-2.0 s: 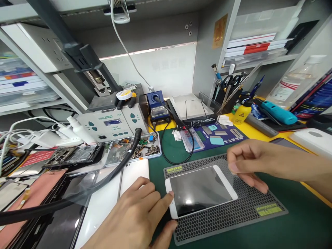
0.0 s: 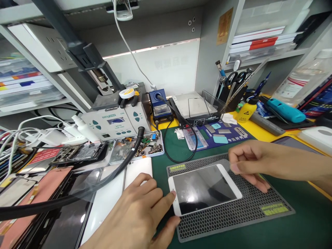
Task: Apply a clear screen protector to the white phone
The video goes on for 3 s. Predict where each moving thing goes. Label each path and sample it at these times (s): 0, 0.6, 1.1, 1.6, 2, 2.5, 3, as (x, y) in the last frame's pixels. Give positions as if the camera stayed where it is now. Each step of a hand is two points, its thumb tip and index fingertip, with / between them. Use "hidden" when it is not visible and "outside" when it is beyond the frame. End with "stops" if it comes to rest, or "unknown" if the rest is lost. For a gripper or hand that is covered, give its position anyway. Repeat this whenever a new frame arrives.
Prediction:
left hand: (174, 210)/(175, 204) (174, 211)/(177, 175) (174, 213)/(180, 175) stops
right hand: (229, 171)/(241, 176) (234, 177)/(243, 176) (233, 176)/(244, 176) (235, 177)/(244, 178) (235, 178)/(244, 178) (234, 181)/(244, 179) (233, 175)/(243, 178)

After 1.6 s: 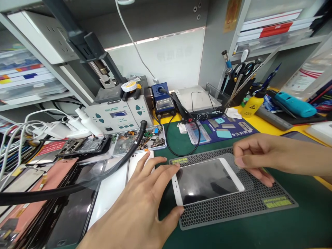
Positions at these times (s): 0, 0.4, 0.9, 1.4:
left hand: (175, 204)/(182, 171) (176, 201)/(181, 171) (175, 196)/(183, 170) (174, 195)/(181, 170)

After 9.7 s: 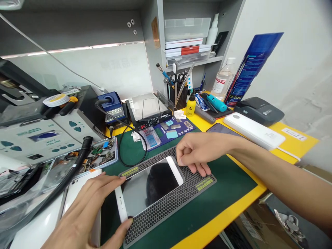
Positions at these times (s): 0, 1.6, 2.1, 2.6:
right hand: (185, 167)/(187, 170) (171, 151)/(189, 152) (185, 84)/(187, 81) (160, 72)/(163, 65)

